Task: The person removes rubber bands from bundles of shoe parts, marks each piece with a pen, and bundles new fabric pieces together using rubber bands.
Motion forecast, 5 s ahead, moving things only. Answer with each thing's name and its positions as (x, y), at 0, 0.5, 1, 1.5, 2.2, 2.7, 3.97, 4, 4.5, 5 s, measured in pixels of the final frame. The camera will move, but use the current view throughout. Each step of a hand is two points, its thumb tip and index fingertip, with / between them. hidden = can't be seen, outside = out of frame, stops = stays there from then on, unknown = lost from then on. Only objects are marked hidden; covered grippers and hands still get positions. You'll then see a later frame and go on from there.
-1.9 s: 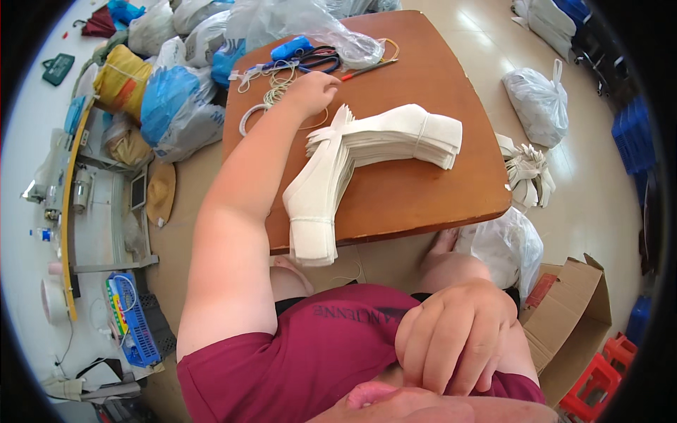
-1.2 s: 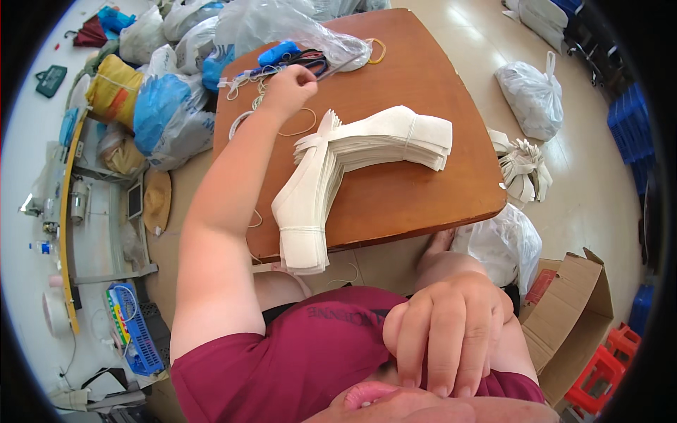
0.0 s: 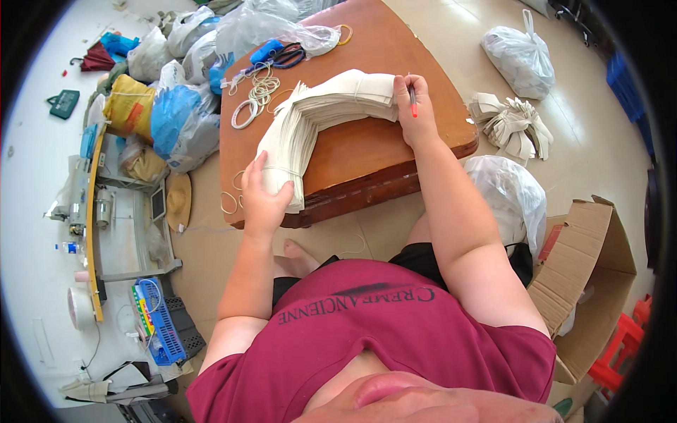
pen with red cap: (413, 99) (412, 119) (401, 116) (404, 114) (445, 111) (417, 131) (403, 122) (401, 118) (340, 120) (335, 123)
banded stack of cream fabric shoe parts: (307, 106) (309, 114) (304, 117) (308, 109) (312, 101) (298, 110) (289, 106) (287, 107) stops
left hand: (289, 184)/(264, 152) (287, 192)/(265, 160) (282, 194)/(260, 163) (285, 183)/(265, 153) (348, 151)/(347, 128) (344, 147)/(340, 141) (336, 188)/(337, 176) (338, 189)/(339, 176) (342, 187)/(338, 177) (345, 190)/(340, 178)
right hand: (394, 77)/(398, 84) (383, 112)/(409, 100) (370, 119)/(401, 97) (380, 113)/(414, 95) (436, 82)/(427, 81) (403, 106)/(394, 107) (401, 114)/(386, 108) (404, 110)/(385, 107) (339, 134)/(347, 137) (336, 135)/(339, 137)

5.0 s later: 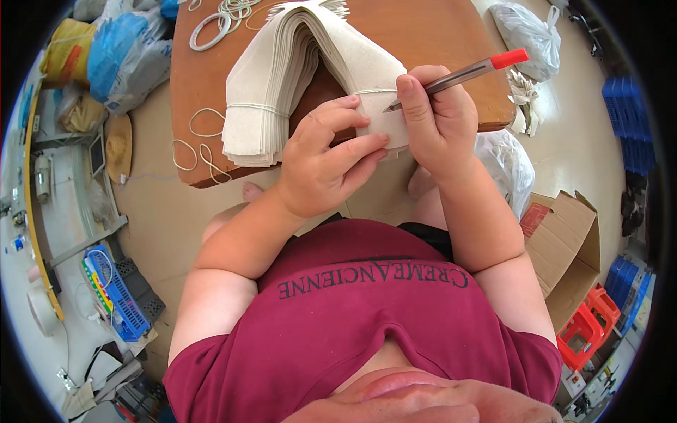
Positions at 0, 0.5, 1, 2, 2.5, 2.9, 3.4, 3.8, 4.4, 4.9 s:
pen with red cap: (455, 78) (456, 76) (459, 74) (492, 83) (470, 112) (461, 112) (465, 100) (484, 95) (517, 108) (480, 130)
left hand: (375, 153)/(381, 139) (378, 152)/(383, 139) (380, 151)/(386, 137) (371, 132)/(372, 125) (360, 81)/(349, 82) (360, 81)/(351, 79) unknown
right hand: (398, 81)/(397, 84) (399, 75)/(407, 85) (407, 72)/(414, 81) (477, 68)/(464, 74) (413, 102)/(412, 103) (393, 103)/(402, 105) (402, 93)/(412, 101) (465, 81)/(454, 84) (505, 93)/(491, 89) (416, 119)/(422, 119)

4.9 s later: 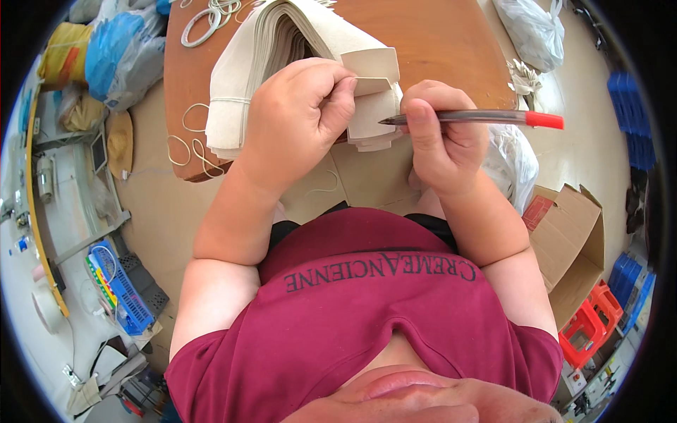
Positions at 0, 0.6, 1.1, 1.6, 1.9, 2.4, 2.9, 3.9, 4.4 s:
pen with red cap: (472, 116) (461, 96) (477, 79) (498, 84) (499, 91) (501, 102) (494, 115) (460, 96) (474, 82)
left hand: (352, 84)/(344, 81) (356, 86)/(348, 83) (351, 93)/(345, 88) (356, 139)/(363, 97) (346, 120)/(360, 99) (347, 129)/(356, 106) (345, 107)/(348, 93) unknown
right hand: (401, 106)/(408, 106) (391, 86)/(403, 94) (456, 66)/(443, 70) (485, 70)/(470, 70) (481, 80)/(467, 79) (478, 91)/(462, 94) (449, 106)/(443, 108) (394, 86)/(404, 91) (455, 66)/(442, 72)

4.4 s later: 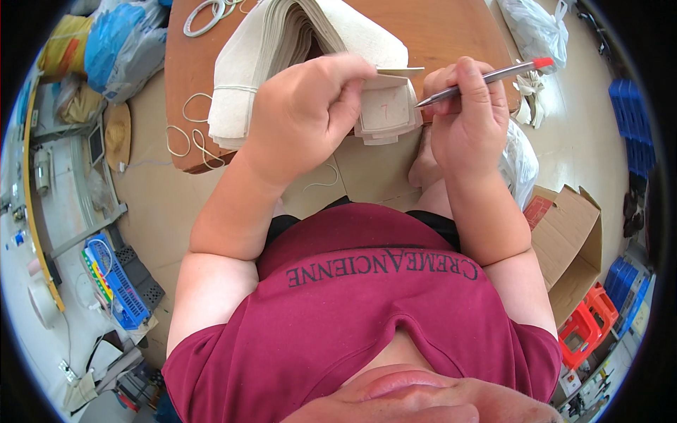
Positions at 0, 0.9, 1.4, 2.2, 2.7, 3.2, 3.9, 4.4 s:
pen with red cap: (484, 79) (512, 92) (477, 114) (469, 99) (509, 93) (514, 93) (511, 94) (495, 120)
left hand: (356, 81)/(360, 80) (356, 113)/(371, 100) (354, 88)/(357, 80) unknown
right hand: (466, 63)/(453, 68) (495, 76)/(481, 77) (412, 98)/(417, 102) (402, 85)/(411, 94) (491, 74)/(478, 73) (499, 71)/(481, 74) (493, 81)/(480, 77) (431, 105)/(435, 106)

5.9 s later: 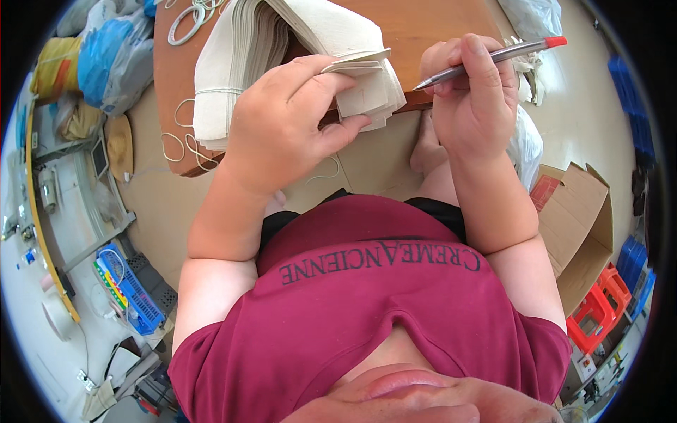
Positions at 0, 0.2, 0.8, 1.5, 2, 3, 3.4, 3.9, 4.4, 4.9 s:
pen with red cap: (490, 59) (489, 60) (485, 62) (445, 85) (449, 56) (478, 55) (474, 62) (451, 75) (450, 66) (477, 48)
left hand: (347, 112)/(345, 78) (349, 116)/(345, 79) (341, 103)/(338, 82) (342, 80)/(337, 74) (340, 81)/(334, 73) (349, 116)/(343, 82) (340, 91)/(338, 75) (344, 84)/(333, 72) (343, 84)/(336, 74) (358, 107)/(351, 84)
right hand: (475, 46)/(461, 43) (475, 49)/(454, 58) (461, 52)/(445, 50) (368, 79)/(381, 83) (414, 48)/(404, 57) (457, 47)/(440, 54) (435, 55)/(421, 62) (378, 73)/(387, 77) (387, 64)/(395, 75) (467, 34)/(451, 51)

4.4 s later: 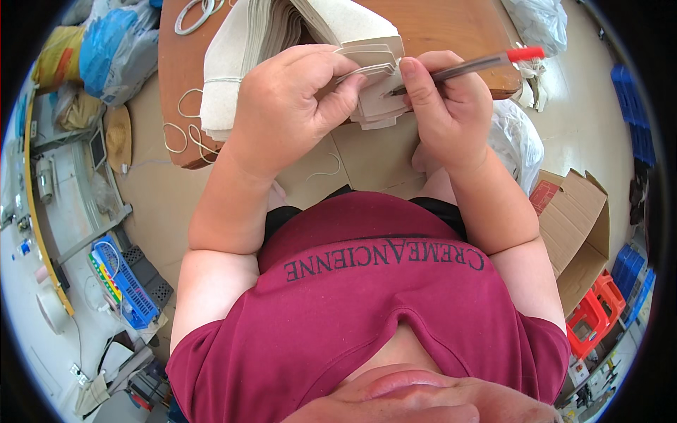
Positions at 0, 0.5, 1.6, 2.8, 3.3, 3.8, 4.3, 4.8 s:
pen with red cap: (463, 69) (490, 53) (462, 82) (491, 56) (496, 56) (494, 57) (483, 81) (466, 82)
banded stack of cream fabric shoe parts: (275, 7) outside (276, 10) outside outside outside outside (282, 10)
left hand: (357, 80)/(350, 70) (369, 104)/(365, 81) (358, 79)/(346, 68) (353, 87)/(362, 82) (362, 107)/(371, 83) (360, 109)/(370, 88) (357, 86)/(354, 80) (362, 90)/(358, 81)
right hand: (402, 63)/(409, 74) (480, 39)/(464, 54) (390, 75)/(397, 79) (474, 40)/(467, 47) (495, 46)/(483, 52) (489, 49)/(476, 56) (424, 73)/(422, 76) (393, 74)/(403, 77)

